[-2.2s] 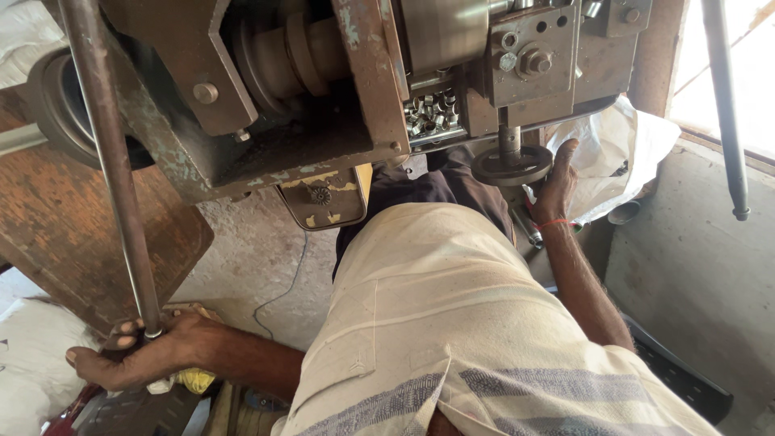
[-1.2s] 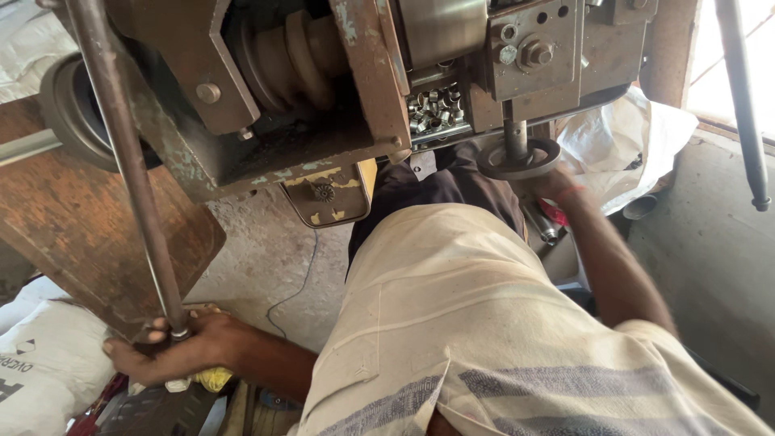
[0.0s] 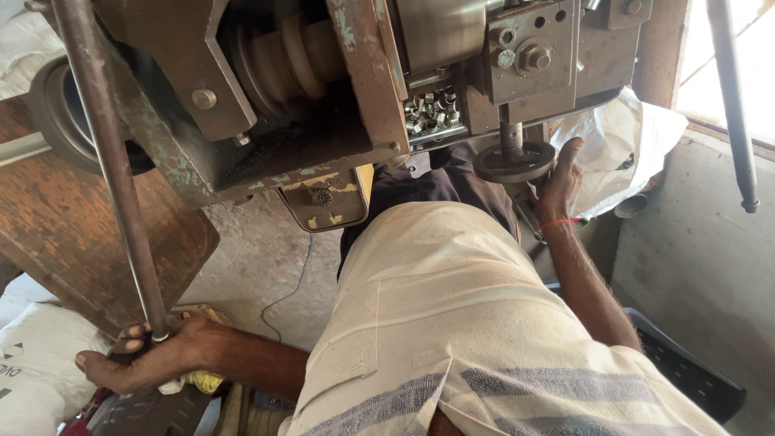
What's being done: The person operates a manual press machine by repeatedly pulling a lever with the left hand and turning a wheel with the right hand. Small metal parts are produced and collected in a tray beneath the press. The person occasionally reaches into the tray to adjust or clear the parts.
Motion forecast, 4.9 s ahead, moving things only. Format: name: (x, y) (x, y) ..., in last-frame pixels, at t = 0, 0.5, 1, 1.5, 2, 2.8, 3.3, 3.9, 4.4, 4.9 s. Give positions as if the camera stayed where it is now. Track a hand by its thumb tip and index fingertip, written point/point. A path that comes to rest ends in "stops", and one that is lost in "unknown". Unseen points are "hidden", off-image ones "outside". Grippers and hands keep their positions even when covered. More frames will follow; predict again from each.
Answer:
left hand: (90, 366)/(77, 350) (93, 366)/(79, 352) (106, 364)/(93, 346) (92, 365)/(79, 351) (89, 359)/(79, 346) (94, 362)/(83, 346) (93, 360)/(88, 338) (91, 365)/(76, 351) (87, 365)/(77, 350) (94, 369)/(77, 357)
right hand: (579, 141)/(532, 149) (478, 175)/(481, 184) (503, 178)/(498, 172) (519, 170)/(506, 162) (571, 154)/(533, 156) (489, 175)/(488, 184) (503, 193)/(501, 193) (526, 166)/(519, 156) (579, 149)/(537, 154) (576, 141)/(534, 151)

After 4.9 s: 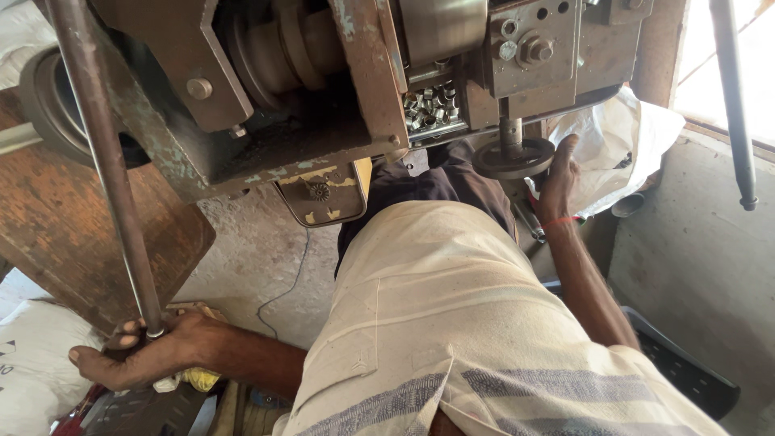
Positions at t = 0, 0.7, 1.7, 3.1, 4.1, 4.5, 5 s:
long steel lever: (111, 168) (122, 166) (122, 168) (130, 169) (126, 170) stops
left hand: (88, 363)/(71, 350) (99, 355)/(83, 336) (85, 361)/(74, 345) (109, 360)/(97, 340) (94, 361)/(77, 342) (96, 358)/(83, 343) (91, 357)/(80, 336)
right hand: (577, 144)/(535, 153) (506, 190)/(503, 184) (579, 155)/(539, 154) (509, 174)/(513, 155) (584, 146)/(539, 155) (529, 161)/(512, 180) (507, 203)/(496, 192)

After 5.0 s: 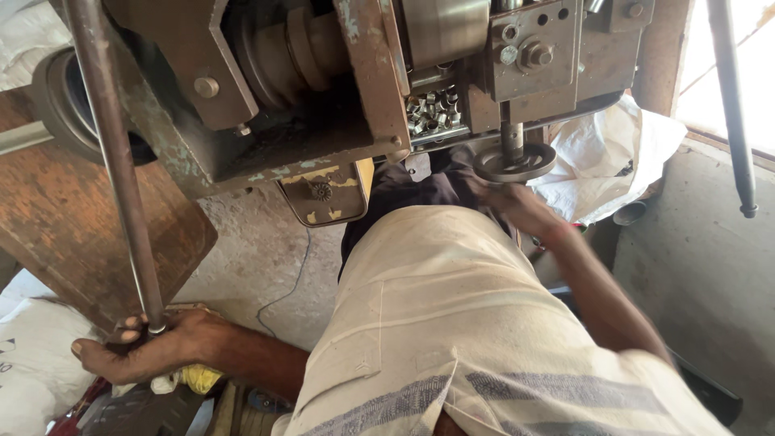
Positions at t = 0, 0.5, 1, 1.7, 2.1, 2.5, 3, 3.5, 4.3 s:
long steel lever: (119, 167) (126, 168) (123, 167) (128, 169) (125, 167) (138, 169) (129, 164) stops
left hand: (87, 355)/(76, 335) (88, 359)/(73, 340) (86, 358)/(71, 342) (93, 358)/(80, 340) (90, 356)/(85, 336) (114, 355)/(105, 330) (87, 352)/(82, 333) (92, 353)/(82, 334) (96, 353)/(83, 335)
right hand: (506, 203)/(495, 192) (497, 184)/(495, 176) (554, 158)/(522, 173) (549, 155)/(530, 176) (528, 182)/(517, 172) (508, 173)/(506, 158) (510, 170)/(505, 167) (588, 144)/(542, 150) (539, 167)/(528, 162)

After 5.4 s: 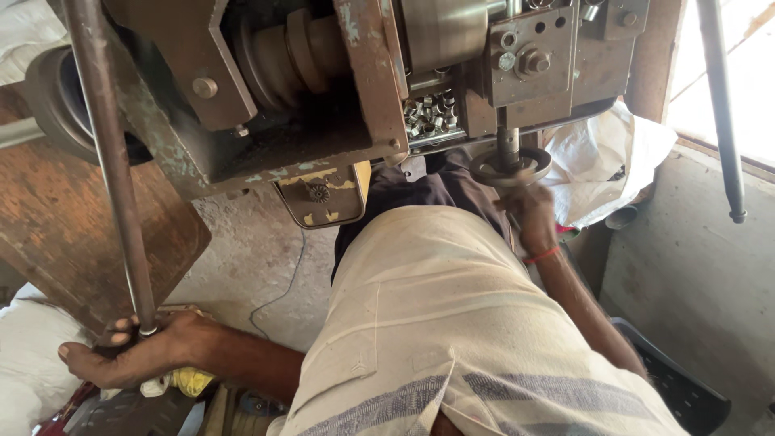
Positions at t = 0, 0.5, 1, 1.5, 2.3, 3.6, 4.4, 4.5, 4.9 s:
left hand: (80, 362)/(64, 343) (80, 365)/(62, 345) (84, 364)/(61, 350) (97, 359)/(81, 342) (76, 362)/(63, 343) (98, 367)/(82, 338) (73, 362)/(68, 337) stops
right hand: (520, 167)/(498, 187) (580, 148)/(531, 157) (508, 175)/(501, 161) (502, 182)/(502, 172) (568, 158)/(530, 160) (507, 170)/(505, 167) (534, 164)/(510, 182) (572, 155)/(533, 158) (583, 146)/(536, 152)

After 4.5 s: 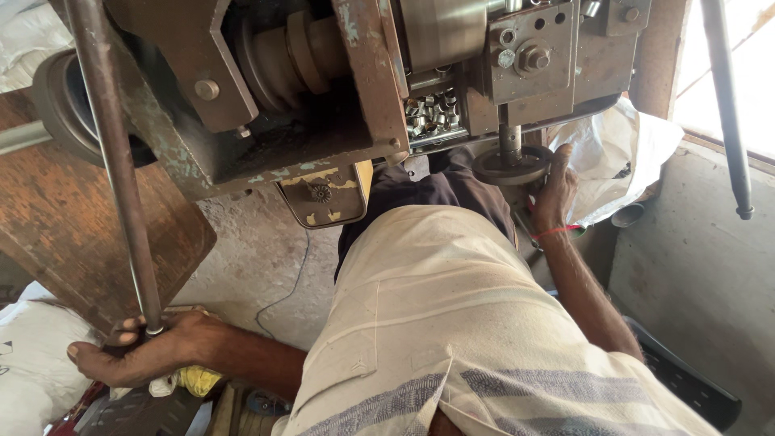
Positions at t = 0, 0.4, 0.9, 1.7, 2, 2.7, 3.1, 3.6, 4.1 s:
long steel lever: (119, 168) (122, 170) (108, 162) (132, 184) (136, 217) (164, 225) stops
round metal handwheel: (511, 165) (514, 163) (510, 156) (481, 155) (468, 138) (466, 148) stops
left hand: (80, 359)/(76, 337) (77, 356)/(76, 334) (78, 362)/(63, 345) (124, 322)/(132, 309) (170, 313)/(177, 294) (214, 274)/(181, 249) (212, 270)/(180, 248) (214, 270)/(183, 248) (217, 272)/(186, 252)
right hand: (573, 155)/(535, 158) (584, 146)/(538, 152) (523, 170)/(514, 164) (470, 176)/(465, 164) (487, 176)/(497, 171) (505, 54)/outside outside outside outside

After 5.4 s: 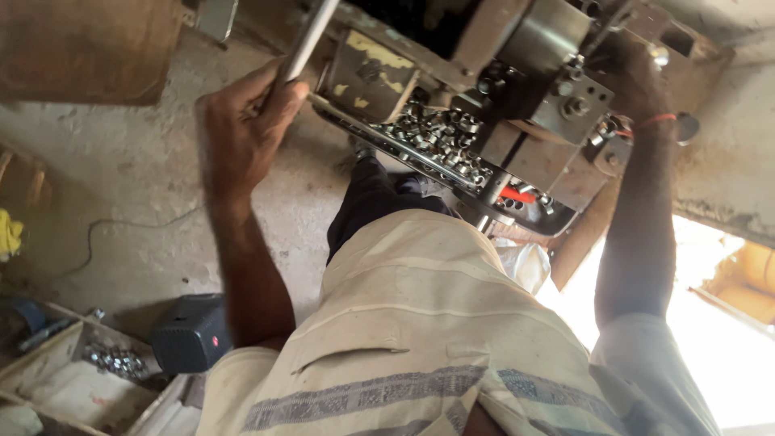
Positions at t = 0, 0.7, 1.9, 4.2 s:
long steel lever: (311, 34) (317, 51) outside outside
left hand: (300, 82)/(293, 60) (309, 95)/(297, 70) (294, 81)/(288, 52) (285, 88)/(276, 64)
right hand: (584, 73)/(589, 59) (594, 81)/(593, 68) (584, 43)/(573, 51) unknown

